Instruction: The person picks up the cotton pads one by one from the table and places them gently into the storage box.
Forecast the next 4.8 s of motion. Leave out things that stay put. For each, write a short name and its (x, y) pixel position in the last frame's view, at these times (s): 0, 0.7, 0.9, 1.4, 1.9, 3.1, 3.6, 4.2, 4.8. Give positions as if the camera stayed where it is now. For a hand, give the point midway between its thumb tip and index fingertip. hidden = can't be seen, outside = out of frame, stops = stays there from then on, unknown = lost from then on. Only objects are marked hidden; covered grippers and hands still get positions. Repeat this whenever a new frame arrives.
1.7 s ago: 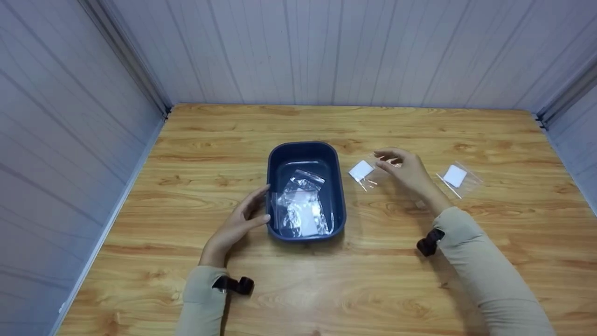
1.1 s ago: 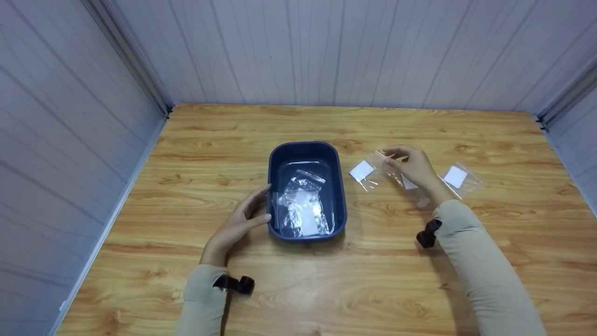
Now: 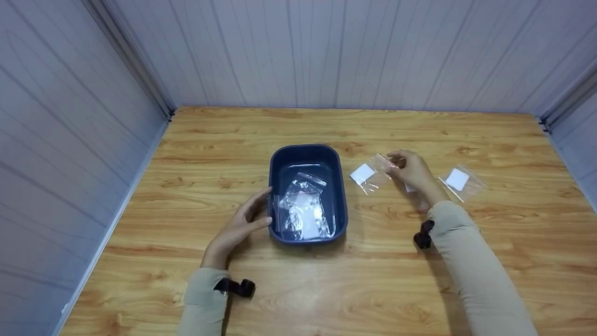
white cotton pad in clear zip bag: (368, 174) (369, 174) (372, 173) (371, 171) (372, 170) (335, 179) (315, 193) (310, 201) (308, 200)
right hand: (385, 160) (384, 158) (385, 155) (385, 151) (385, 152) (354, 160) (330, 172) (320, 181) (317, 178)

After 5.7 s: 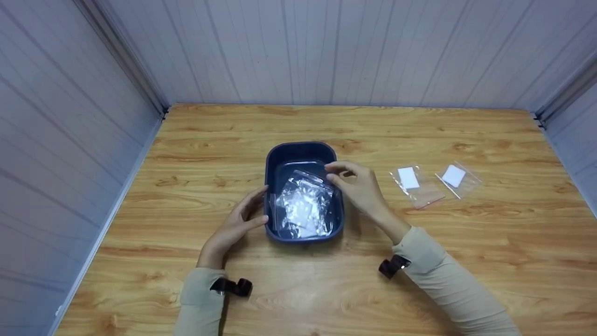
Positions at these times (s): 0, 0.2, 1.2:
right hand: (324, 169) (330, 171) (365, 171)

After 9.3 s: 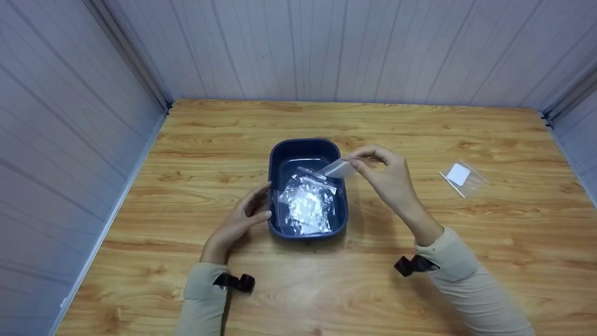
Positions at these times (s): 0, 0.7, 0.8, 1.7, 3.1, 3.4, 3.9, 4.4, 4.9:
white cotton pad in clear zip bag: (337, 169) (309, 183) (308, 184) (304, 191) (305, 198) stops
right hand: (347, 157) (317, 168) (315, 169) (310, 173) (377, 161) (396, 162) (423, 162) (438, 163) (451, 164)

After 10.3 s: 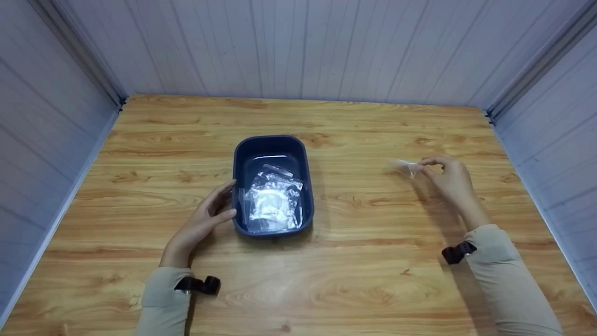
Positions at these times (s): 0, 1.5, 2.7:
white cotton pad in clear zip bag: (408, 167) (359, 164) (313, 161)
right hand: (415, 164) (370, 156) (327, 151)

